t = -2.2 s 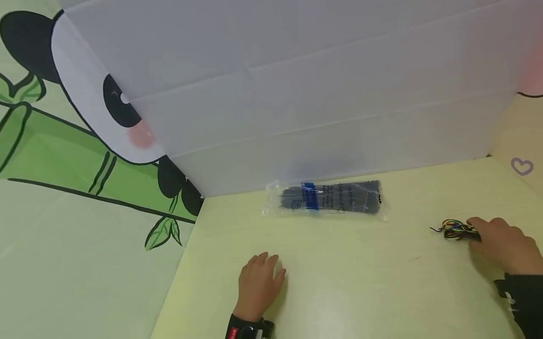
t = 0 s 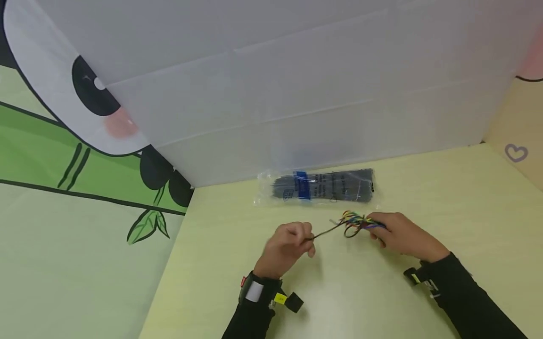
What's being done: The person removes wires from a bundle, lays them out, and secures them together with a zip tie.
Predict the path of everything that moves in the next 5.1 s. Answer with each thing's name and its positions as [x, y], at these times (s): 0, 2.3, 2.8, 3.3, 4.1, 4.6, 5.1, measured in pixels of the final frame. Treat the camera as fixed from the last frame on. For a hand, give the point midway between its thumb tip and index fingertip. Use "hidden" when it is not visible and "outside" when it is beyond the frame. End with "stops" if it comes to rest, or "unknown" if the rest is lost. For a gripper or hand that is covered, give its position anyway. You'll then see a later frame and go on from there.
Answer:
bundle of multicolored wires: [361, 222] [357, 219] [337, 226] [351, 213] [400, 193] [437, 195] [441, 204]
black wire: [327, 231] [315, 205] [293, 227] [343, 232] [344, 232] [323, 241] [325, 240]
right hand: [360, 231] [347, 220] [330, 237] [344, 222] [402, 197] [440, 203] unknown

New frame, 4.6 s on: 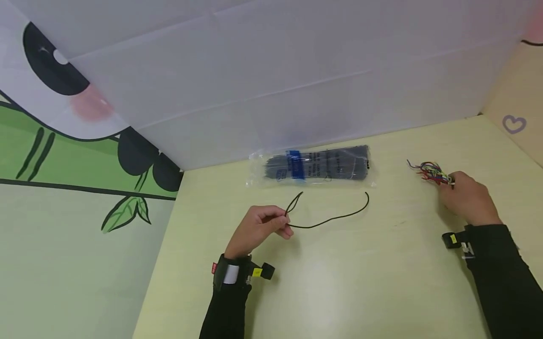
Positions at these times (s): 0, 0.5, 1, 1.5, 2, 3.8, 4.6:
bundle of multicolored wires: [436, 174] [440, 183] [440, 183] [440, 183] [440, 183] [437, 166] [319, 204]
black wire: [318, 224] [321, 225] [329, 215] [336, 220] [336, 228] [336, 220] [336, 220]
left hand: [280, 222] [288, 214] [281, 222] [261, 232] [247, 238] [241, 221] [316, 215]

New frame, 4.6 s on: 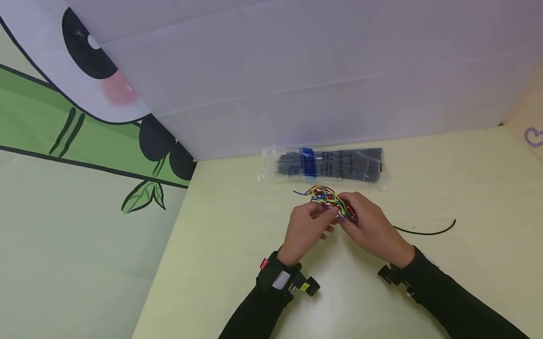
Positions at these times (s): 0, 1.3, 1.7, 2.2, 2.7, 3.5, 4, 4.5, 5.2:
bundle of multicolored wires: [332, 201] [334, 199] [330, 203] [335, 198] [338, 197] [333, 202] [329, 207] [360, 200] [345, 207]
left hand: [327, 212] [311, 196] [310, 201] [312, 199] [293, 192] [295, 189] [315, 195] [280, 198] [272, 196]
right hand: [329, 208] [344, 195] [339, 205] [338, 202] [345, 198] [347, 201] [338, 204] [364, 199] [352, 207]

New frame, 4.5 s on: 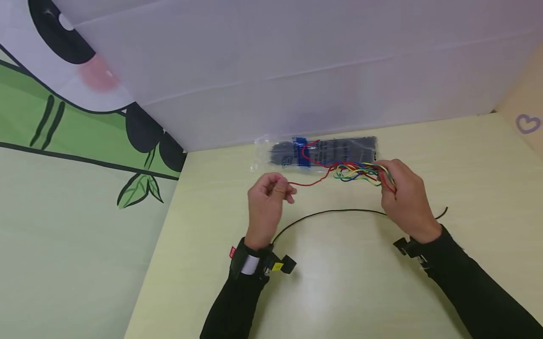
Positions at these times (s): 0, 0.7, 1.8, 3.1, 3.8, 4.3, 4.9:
bundle of multicolored wires: [363, 173] [349, 182] [333, 198] [322, 187] [314, 190] [290, 190] [257, 191]
red wire: [318, 180] [305, 173] [283, 183] [282, 176] [285, 181] [338, 185] [349, 167]
left hand: [279, 180] [272, 177] [314, 197] [305, 184] [290, 182] unknown
right hand: [364, 174] [353, 183] [336, 206] [337, 195] [340, 207] [379, 193] [387, 184]

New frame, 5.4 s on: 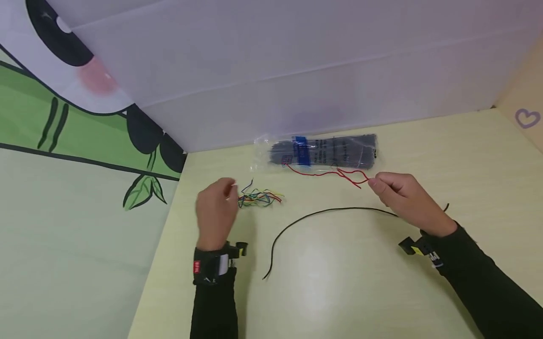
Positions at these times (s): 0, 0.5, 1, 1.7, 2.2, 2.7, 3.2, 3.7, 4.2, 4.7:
red wire: [338, 172] [334, 192] [347, 180] [335, 180] [324, 200] [333, 193] [338, 201] [346, 210] [343, 219] [341, 216]
left hand: [239, 181] [301, 199] [277, 193] [261, 194] [249, 193] [252, 205] [257, 206] [275, 224] [260, 234] [263, 229]
right hand: [373, 193] [362, 198] [420, 157] [383, 162] [379, 202] [401, 189] [403, 200] [418, 206] [407, 223] [402, 221]

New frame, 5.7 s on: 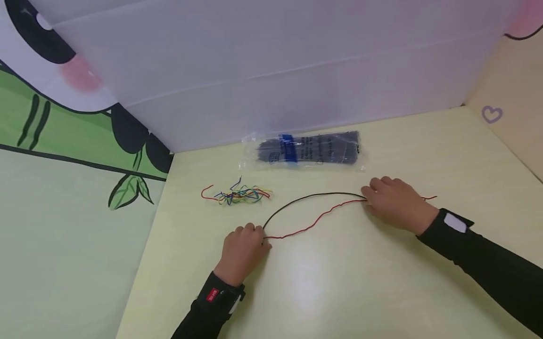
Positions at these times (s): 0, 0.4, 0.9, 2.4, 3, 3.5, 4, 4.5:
bundle of multicolored wires: [242, 194] [242, 194] [242, 194] [242, 194] [246, 192] [250, 189] [230, 191] [233, 193]
black wire: [327, 194] [313, 195] [310, 192] [323, 186] stops
red wire: [327, 212] [317, 215] [307, 196] [322, 187] stops
yellow-green wire: hidden hidden hidden hidden hidden [273, 186] [296, 167] [325, 144]
left hand: [255, 242] [254, 235] [257, 231] [232, 195] [234, 196] [232, 189] [206, 194] [213, 188]
right hand: [359, 202] [312, 204] [313, 198] [355, 195] [255, 198] [278, 197] unknown

